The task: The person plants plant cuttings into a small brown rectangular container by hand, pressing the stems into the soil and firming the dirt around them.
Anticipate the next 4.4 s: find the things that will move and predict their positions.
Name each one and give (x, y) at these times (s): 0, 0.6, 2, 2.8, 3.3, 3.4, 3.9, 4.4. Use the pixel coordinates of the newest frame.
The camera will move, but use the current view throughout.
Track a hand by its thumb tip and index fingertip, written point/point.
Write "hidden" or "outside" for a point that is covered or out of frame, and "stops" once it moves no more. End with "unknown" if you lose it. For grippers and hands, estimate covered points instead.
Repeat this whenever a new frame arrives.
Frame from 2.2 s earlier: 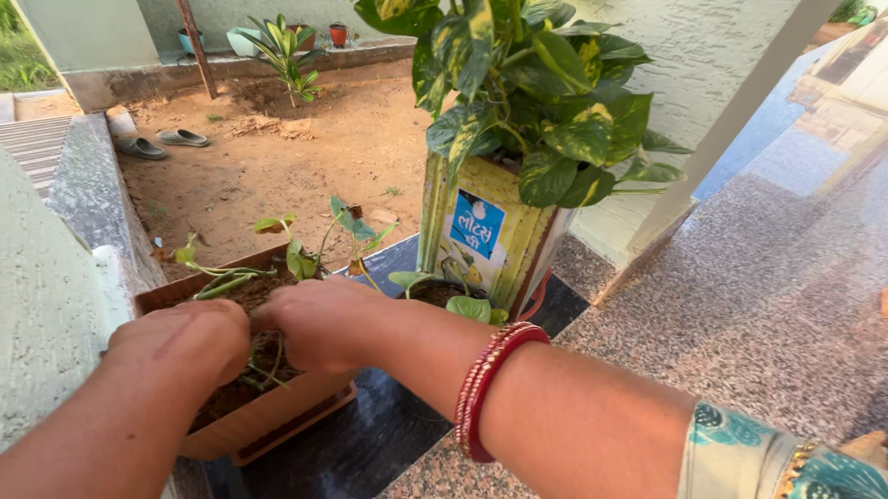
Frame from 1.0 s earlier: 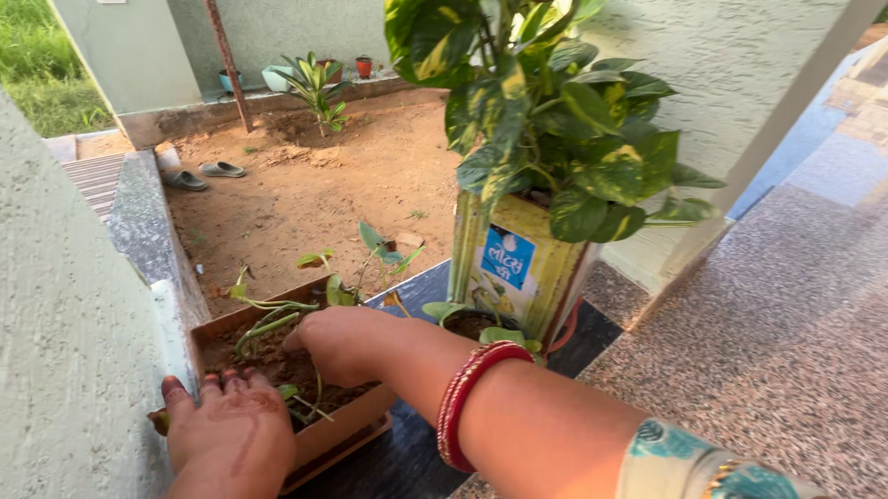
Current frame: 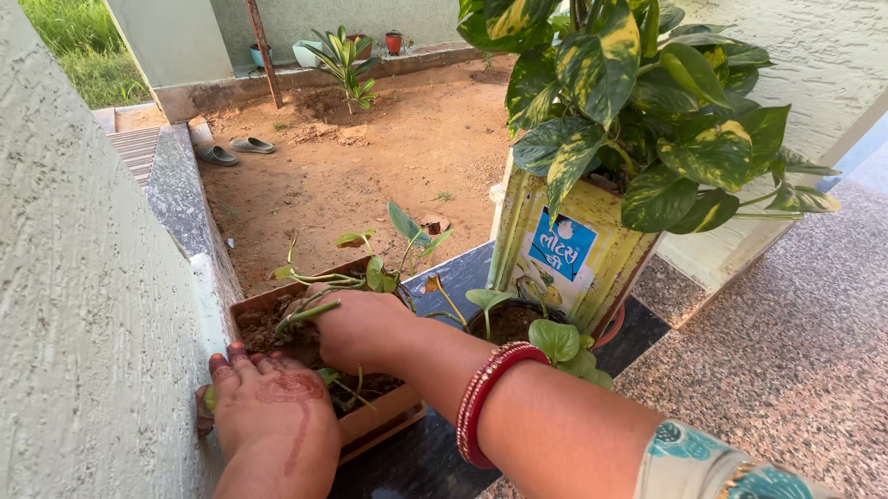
left hand: (304, 393)/(269, 351) (304, 393)/(275, 348) (280, 368)/(237, 352) (326, 347)/(320, 336) (310, 343)/(303, 329) (315, 352)/(307, 336) (327, 397)/(321, 394) (326, 406)/(318, 390)
right hand: (334, 338)/(314, 321) (334, 342)/(291, 322) (341, 342)/(299, 323) (354, 347)/(324, 300) (360, 346)/(314, 314) (370, 358)/(319, 324) (335, 340)/(317, 308) (312, 351)/(274, 330)

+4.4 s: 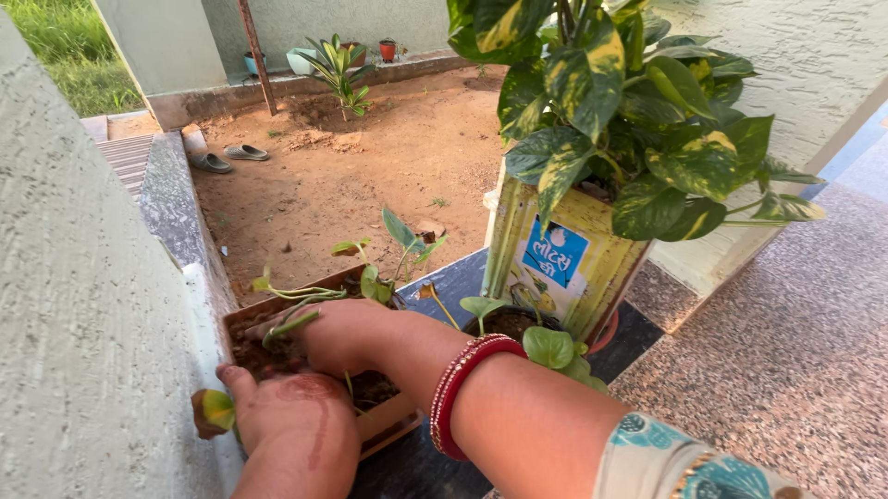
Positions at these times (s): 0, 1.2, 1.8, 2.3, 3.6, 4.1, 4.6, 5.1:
left hand: (321, 417)/(312, 401) (310, 346)/(306, 338) (289, 376)/(297, 375) (325, 364)/(363, 354) (264, 429)/(275, 414) (246, 449)/(261, 446) (250, 444)/(264, 441) (263, 443)/(279, 437)
right hand: (306, 361)/(267, 340) (407, 356)/(367, 363) (375, 370)/(327, 355) (435, 368)/(394, 369) (394, 409)/(346, 402) (382, 417)/(322, 424) (429, 360)/(386, 353) (404, 408)/(350, 397)

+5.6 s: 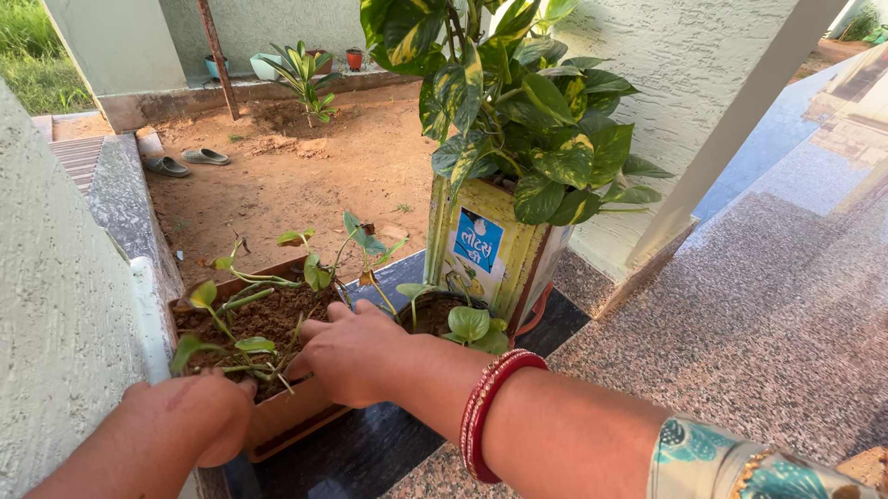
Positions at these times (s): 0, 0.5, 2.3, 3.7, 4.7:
left hand: (235, 418)/(236, 402) (197, 433)/(223, 433) (246, 414)/(241, 402) (268, 372)/(278, 336) (275, 325)/(298, 284)
right hand: (333, 378)/(284, 379) (342, 375)/(290, 374) (337, 377)/(293, 370) (324, 367)/(320, 351) (335, 326)/(319, 301)

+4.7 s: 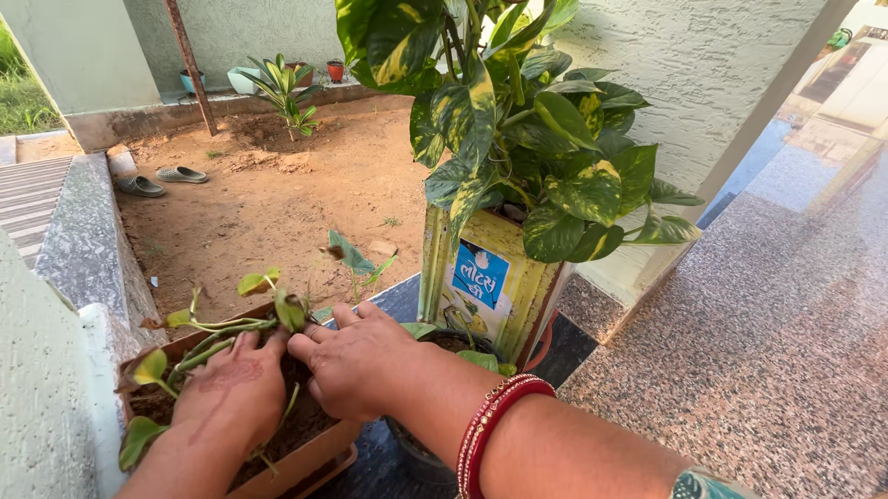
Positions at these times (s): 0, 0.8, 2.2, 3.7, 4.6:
pothos cutting with a round green leaf: (289, 310) (304, 318) (284, 331) (297, 317) (291, 323)
left hand: (255, 379)/(281, 327) (278, 365)/(290, 309) (263, 314)/(275, 310) (289, 289)/(286, 303) (293, 316)/(275, 296)
right hand: (323, 381)/(304, 350) (343, 394)/(308, 390) (336, 325)/(301, 303) (318, 323)/(313, 313) (316, 328)/(319, 320)

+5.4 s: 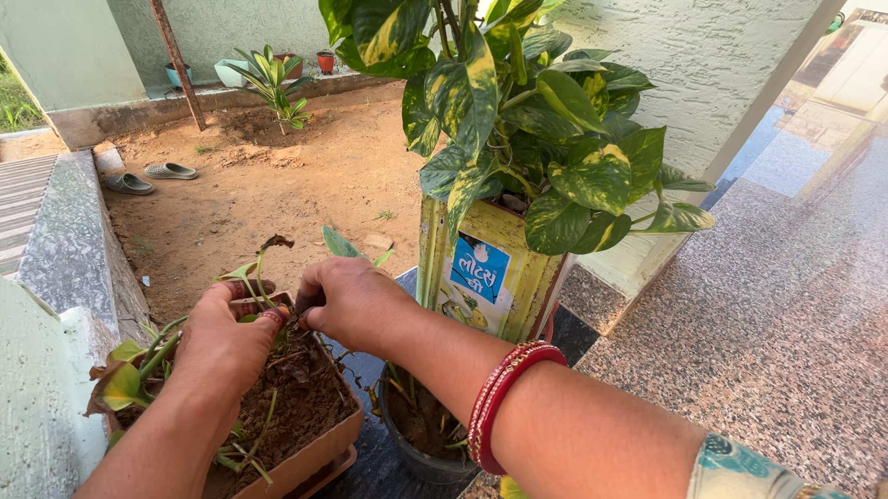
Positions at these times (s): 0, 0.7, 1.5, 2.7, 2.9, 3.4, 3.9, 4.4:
left hand: (283, 313)/(266, 296) (296, 328)/(277, 301) (235, 378)/(246, 375) (257, 417)/(297, 383) (250, 439)/(282, 412) (232, 470)/(260, 451) (203, 456)/(211, 421) outside/(203, 493)
right hand: (306, 322)/(309, 305) (332, 296)/(315, 291) (343, 375)/(306, 358) (368, 398)/(335, 377) (361, 428)/(329, 401) (361, 416)/(330, 409) (355, 405)/(307, 396) (340, 430)/(289, 404)

